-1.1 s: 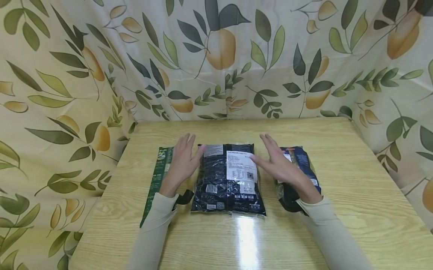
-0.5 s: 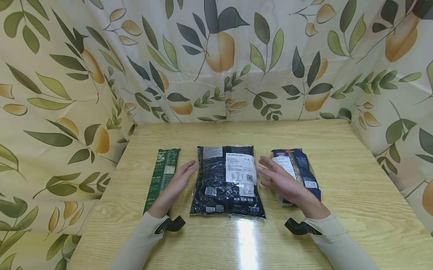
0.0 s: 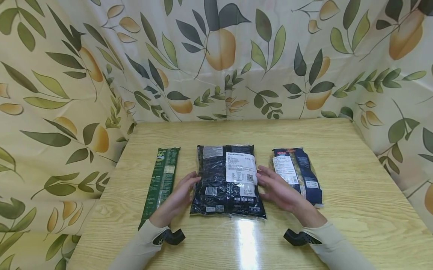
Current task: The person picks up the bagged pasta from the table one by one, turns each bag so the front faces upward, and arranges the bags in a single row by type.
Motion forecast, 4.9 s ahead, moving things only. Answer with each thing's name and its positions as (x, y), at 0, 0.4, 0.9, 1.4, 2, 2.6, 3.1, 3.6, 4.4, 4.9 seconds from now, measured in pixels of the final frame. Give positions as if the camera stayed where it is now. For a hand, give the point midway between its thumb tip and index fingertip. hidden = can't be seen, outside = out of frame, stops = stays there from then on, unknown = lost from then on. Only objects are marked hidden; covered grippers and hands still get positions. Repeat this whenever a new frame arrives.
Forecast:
large black bag of penne pasta: (227, 180) (228, 180) (228, 180) (229, 180) (229, 180) (229, 180) (231, 180) (234, 179) (246, 177) (252, 176)
left hand: (205, 175) (206, 179) (205, 178) (207, 180) (208, 180) (203, 177) (207, 176) (211, 177) (222, 180) (228, 180)
right hand: (265, 170) (265, 172) (265, 172) (261, 176) (260, 174) (262, 171) (264, 171) (268, 170) (278, 167) (282, 165)

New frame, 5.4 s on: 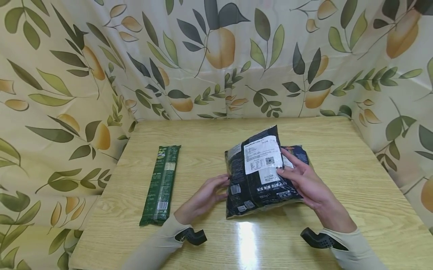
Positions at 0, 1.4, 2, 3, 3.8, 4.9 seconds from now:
large black bag of penne pasta: (259, 172) (257, 167) (245, 166) (219, 174) (218, 176) (216, 178)
left hand: (236, 177) (244, 177) (232, 174) (213, 170) (211, 176) (206, 181)
right hand: (287, 158) (271, 156) (256, 157) (244, 174) (254, 174) (257, 174)

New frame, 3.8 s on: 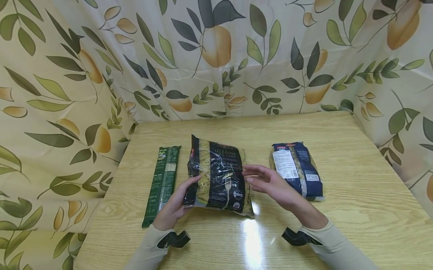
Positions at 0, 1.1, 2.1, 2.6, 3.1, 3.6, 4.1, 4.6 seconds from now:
large black bag of penne pasta: (219, 175) (217, 178) (218, 179) (224, 174) (227, 162) (228, 154) stops
left hand: (211, 176) (207, 181) (205, 183) (211, 177) (217, 166) (214, 158) stops
right hand: (254, 173) (258, 173) (257, 175) (259, 173) (262, 160) (262, 152) stops

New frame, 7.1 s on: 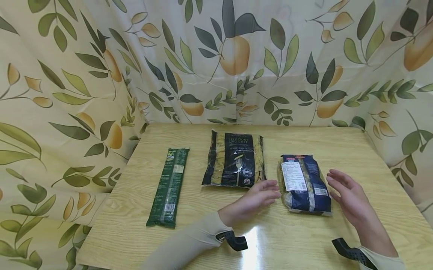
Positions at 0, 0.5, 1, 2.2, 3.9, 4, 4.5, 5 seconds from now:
blue Agnesi pasta bag: (304, 184) (304, 184) (304, 187) (306, 190) (312, 190) (313, 190) (320, 190) (327, 190)
left hand: (286, 189) (290, 191) (291, 192) (296, 192) (301, 197) (302, 197) (309, 201) (314, 203)
right hand: (333, 173) (333, 179) (335, 179) (333, 185) (343, 189) (345, 189) (351, 187) (358, 183)

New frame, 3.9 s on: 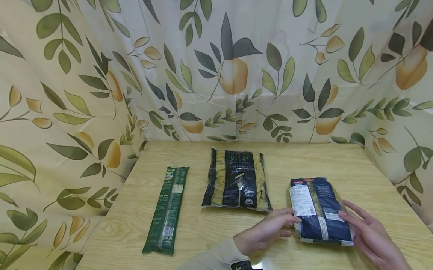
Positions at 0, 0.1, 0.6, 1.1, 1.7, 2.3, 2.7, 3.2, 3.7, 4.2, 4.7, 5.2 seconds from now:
blue Agnesi pasta bag: (319, 210) (321, 209) (328, 210) (334, 210) (332, 211) (328, 210) (324, 210) (317, 209) (311, 207) (305, 207) (305, 206) (301, 206)
left hand: (306, 216) (307, 216) (314, 220) (320, 223) (322, 225) (319, 225) (317, 221) (311, 217) (307, 215) (302, 212) (301, 211) (298, 209)
right hand: (349, 207) (351, 206) (357, 204) (363, 200) (357, 200) (350, 199) (346, 199) (338, 199) (333, 201) (328, 202) (328, 206) (325, 207)

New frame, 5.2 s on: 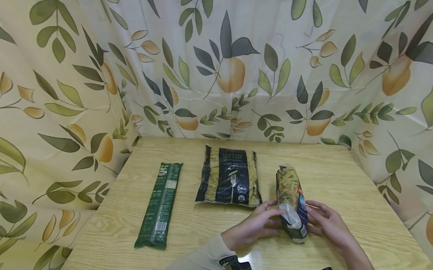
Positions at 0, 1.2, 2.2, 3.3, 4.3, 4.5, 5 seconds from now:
blue Agnesi pasta bag: (292, 202) (283, 203) (287, 203) (294, 198) (295, 188) (295, 186) (295, 181)
left hand: (288, 206) (290, 212) (293, 213) (292, 210) (295, 200) (294, 199) (295, 195)
right hand: (313, 205) (313, 207) (318, 209) (325, 203) (326, 195) (326, 193) (325, 190)

